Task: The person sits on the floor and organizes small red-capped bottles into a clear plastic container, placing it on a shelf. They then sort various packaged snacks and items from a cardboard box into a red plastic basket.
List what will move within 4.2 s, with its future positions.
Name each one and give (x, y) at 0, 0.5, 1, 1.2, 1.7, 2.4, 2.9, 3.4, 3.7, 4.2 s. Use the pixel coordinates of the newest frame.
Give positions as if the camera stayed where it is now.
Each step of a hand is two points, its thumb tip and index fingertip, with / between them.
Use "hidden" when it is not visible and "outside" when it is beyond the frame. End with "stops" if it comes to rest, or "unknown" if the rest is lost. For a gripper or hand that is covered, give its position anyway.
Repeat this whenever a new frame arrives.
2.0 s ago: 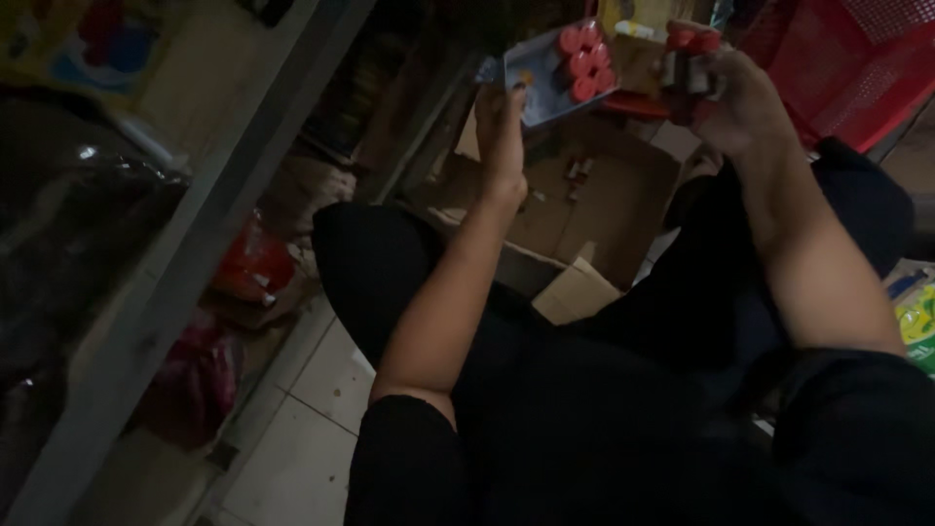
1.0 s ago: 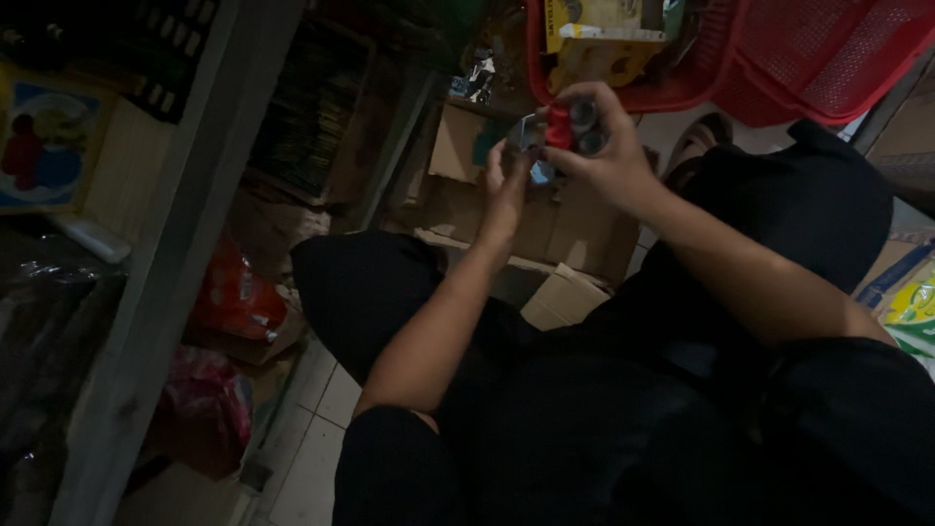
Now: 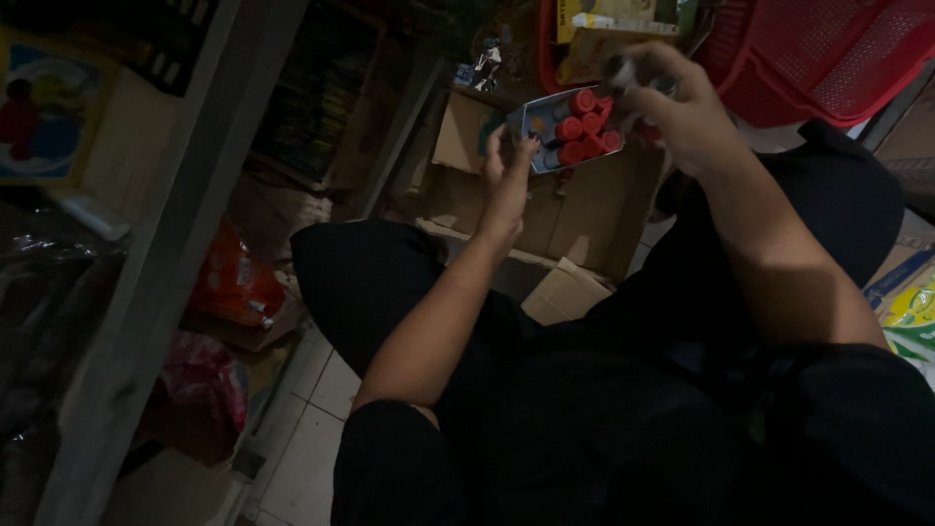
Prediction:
light blue bottle container: (567, 130) (566, 137) (565, 138) (565, 136) (547, 122) (464, 93) (428, 90) (389, 110) (399, 115) (420, 108)
first bunch of red-capped bottles: (631, 77) (604, 102) (606, 105) (603, 94) (542, 153) hidden hidden hidden hidden hidden
left hand: (531, 139)/(516, 122) (537, 142)/(525, 126) (536, 144)/(520, 129) (533, 145)/(518, 130) (517, 144)/(499, 128) (429, 126)/(417, 107) (385, 120)/(369, 96) (341, 133)/(334, 103) (354, 133)/(347, 102) (376, 126)/(363, 102)
right hand: (625, 96)/(617, 61) (591, 119)/(593, 72) (589, 113)/(587, 87) (604, 120)/(589, 61) (553, 175)/(536, 161) (556, 172)/(556, 155) (467, 218)/(459, 189) (511, 163)/(506, 140) (500, 193)/(501, 177) (458, 159)/(468, 157)

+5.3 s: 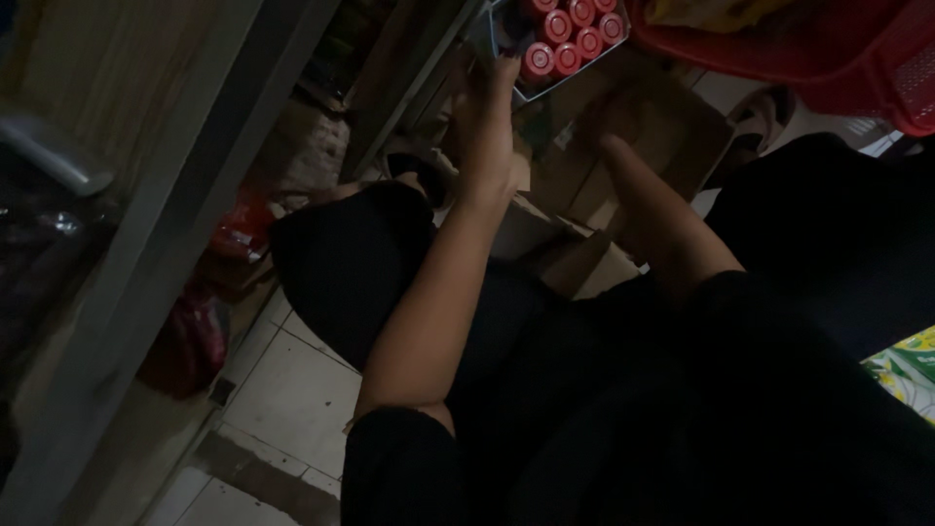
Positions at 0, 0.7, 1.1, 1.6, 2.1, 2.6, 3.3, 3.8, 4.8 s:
light blue bottle container: (558, 38) (572, 46) (587, 46) (620, 54) (640, 63) (655, 81) (642, 94) stops
second bunch of red-capped bottles: hidden hidden hidden (824, 49) (761, 119) (900, 62) (798, 92) (785, 80) (772, 105)
left hand: (510, 68)/(483, 33) (522, 72)/(496, 34) (540, 69)/(523, 39) (576, 65)/(551, 32) (615, 85)/(594, 36) (621, 91)/(600, 44) (625, 92)/(607, 55) (615, 95)/(597, 57) (629, 107)/(608, 53)
right hand: (583, 128)/(586, 106) (629, 147)/(635, 122) (621, 168)/(620, 143) (763, 20)/outside (682, 99)/(703, 47) (801, 43)/outside (689, 83)/(716, 36) (705, 74)/(742, 22) (693, 87)/(703, 59)

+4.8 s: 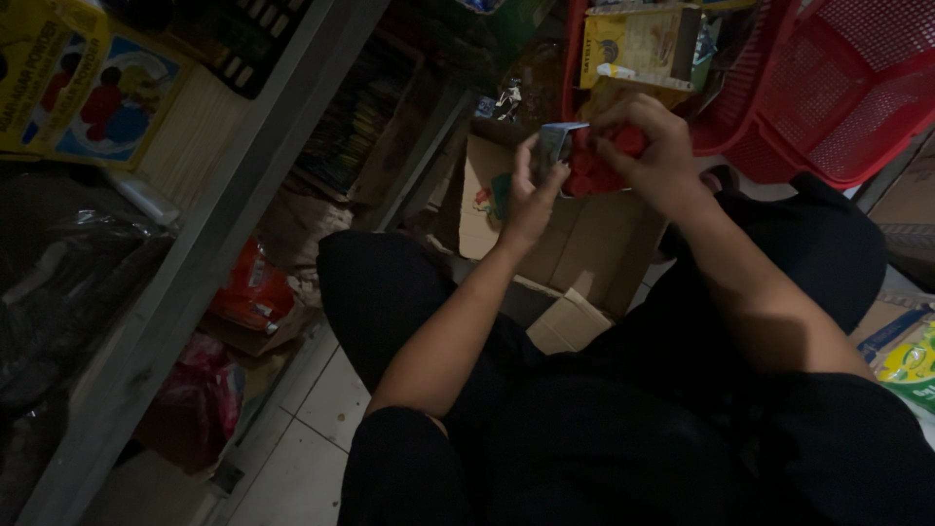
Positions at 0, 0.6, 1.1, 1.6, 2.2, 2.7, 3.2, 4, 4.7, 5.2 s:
light blue bottle container: (579, 158) (593, 157) (586, 170) (576, 163) (575, 140) (568, 144) (570, 157) (591, 143) (588, 133) (573, 138)
second bunch of red-capped bottles: (621, 140) (643, 120) (603, 152) (601, 152) (578, 141) (573, 154) (585, 165) hidden hidden hidden
left hand: (565, 167)/(547, 133) (559, 163)/(542, 141) (577, 169)/(562, 148) (567, 168)/(553, 144) (560, 167)/(533, 138) (560, 169)/(529, 138) (572, 176)/(541, 139) (545, 144)/(539, 127) (539, 142)/(535, 116) (538, 127)/(540, 105)
right hand: (601, 145)/(600, 125) (645, 129)/(628, 89) (606, 146)/(603, 121) (595, 152)/(599, 123) (589, 150)/(586, 120) (586, 157)/(576, 138) (578, 173)/(572, 146) (608, 143)/(626, 96) (604, 136)/(616, 89) (591, 131)/(584, 106)

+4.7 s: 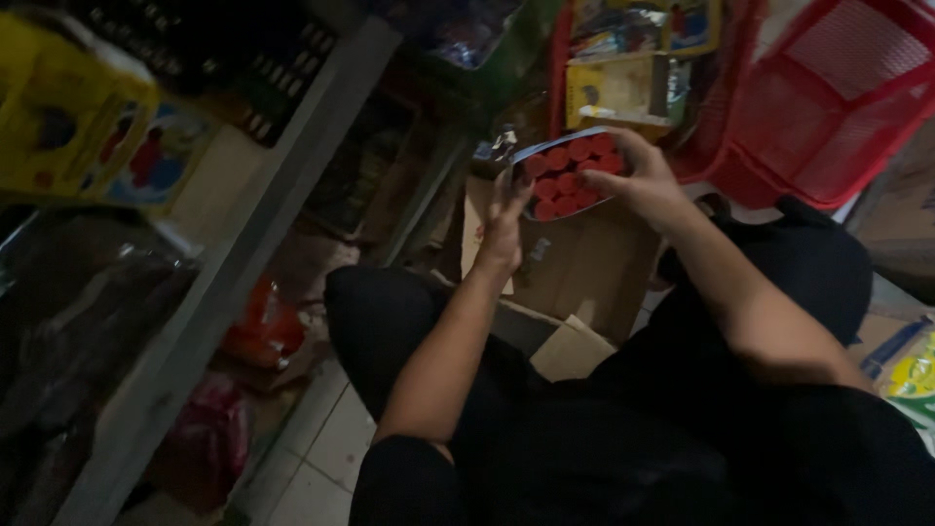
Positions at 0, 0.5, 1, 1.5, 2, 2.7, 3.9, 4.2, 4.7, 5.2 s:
light blue bottle container: (570, 174) (559, 177) (541, 181) (539, 178) (540, 176) (541, 179) (525, 181) (523, 191) (515, 193) (521, 161)
left hand: (525, 184)/(521, 161) (525, 171)/(526, 151) (520, 184)/(501, 161) (520, 187)/(500, 167) (520, 187)/(495, 164) (514, 190)/(486, 163) (519, 220)/(463, 167) (534, 239)/(473, 171) (521, 237)/(470, 182) (442, 194)/(437, 153)
right hand: (583, 177)/(591, 135) (570, 172)/(564, 151) (545, 183)/(541, 159) (542, 178)/(542, 156) (544, 176)/(542, 152) (545, 167)/(544, 145) (550, 216)/(544, 144) (547, 223)/(540, 148) (538, 228)/(530, 154) (545, 186)/(532, 124)

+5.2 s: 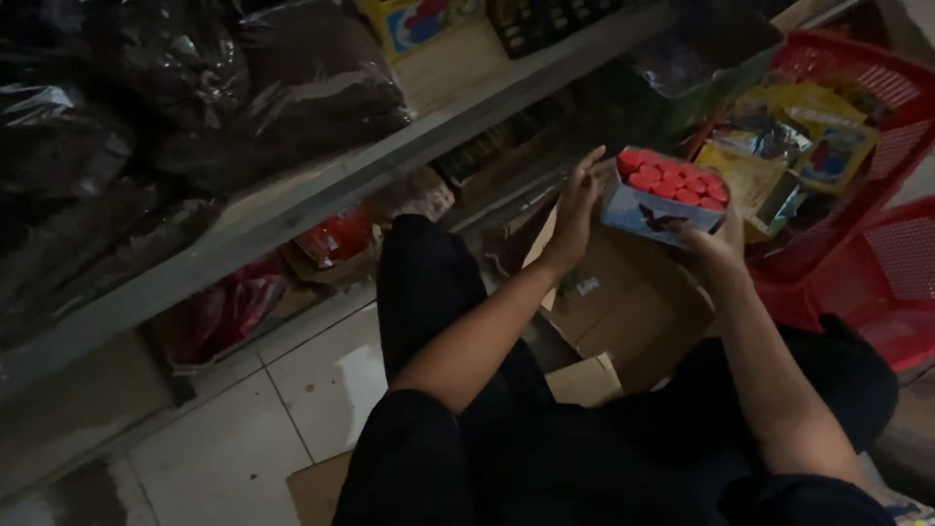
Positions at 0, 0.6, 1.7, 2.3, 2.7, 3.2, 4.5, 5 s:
light blue bottle container: (665, 197) (534, 51) (507, 18) stops
left hand: (596, 177)/(601, 146) (553, 161)/(528, 121) (588, 173)/(561, 139) (654, 231)/(651, 218) (649, 204)/(642, 206) (613, 208)/(604, 194) (543, 239)/(530, 212) (513, 247)/(495, 241)
right hand: (680, 227)/(697, 175) (532, 97)/(588, 13) (630, 212)/(672, 152) (649, 282)/(668, 248) (666, 294)/(692, 262) (661, 312)/(686, 314) (699, 335)/(708, 341) (679, 340)/(682, 343)

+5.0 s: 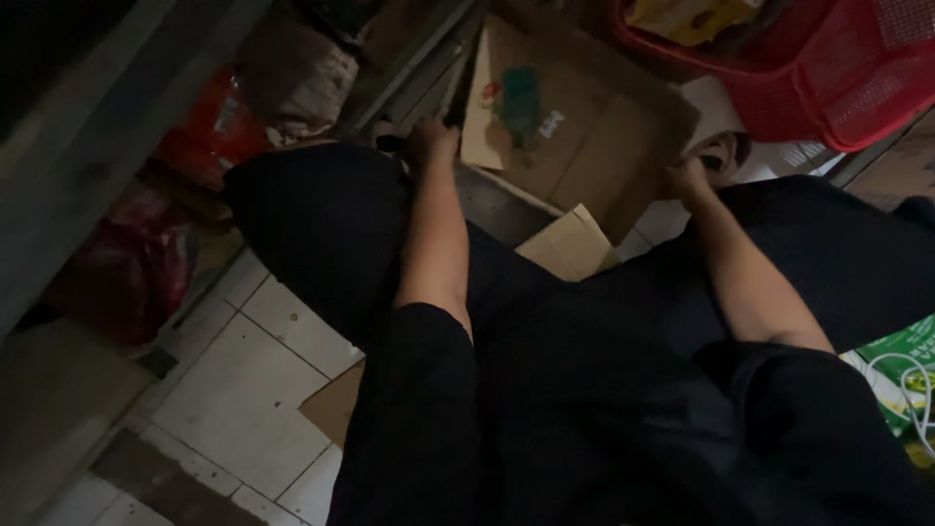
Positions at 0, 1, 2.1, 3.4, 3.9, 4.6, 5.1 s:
open brown cardboard box: (573, 129) (579, 91) (676, 142) (562, 99) (576, 120) (526, 85) (507, 99)
left hand: (454, 129)/(434, 129) (481, 127)/(471, 146) (501, 71)/(485, 93) (646, 221)/(634, 200) (615, 209)/(598, 204) (577, 120)/(578, 117) (553, 122)/(556, 113)
right hand: (661, 164)/(665, 166) (735, 131)/(740, 120) (857, 126)/(863, 117) (696, 96)/(715, 89) (725, 71)/(723, 74) (630, 99)/(632, 99) (605, 77)/(606, 89)

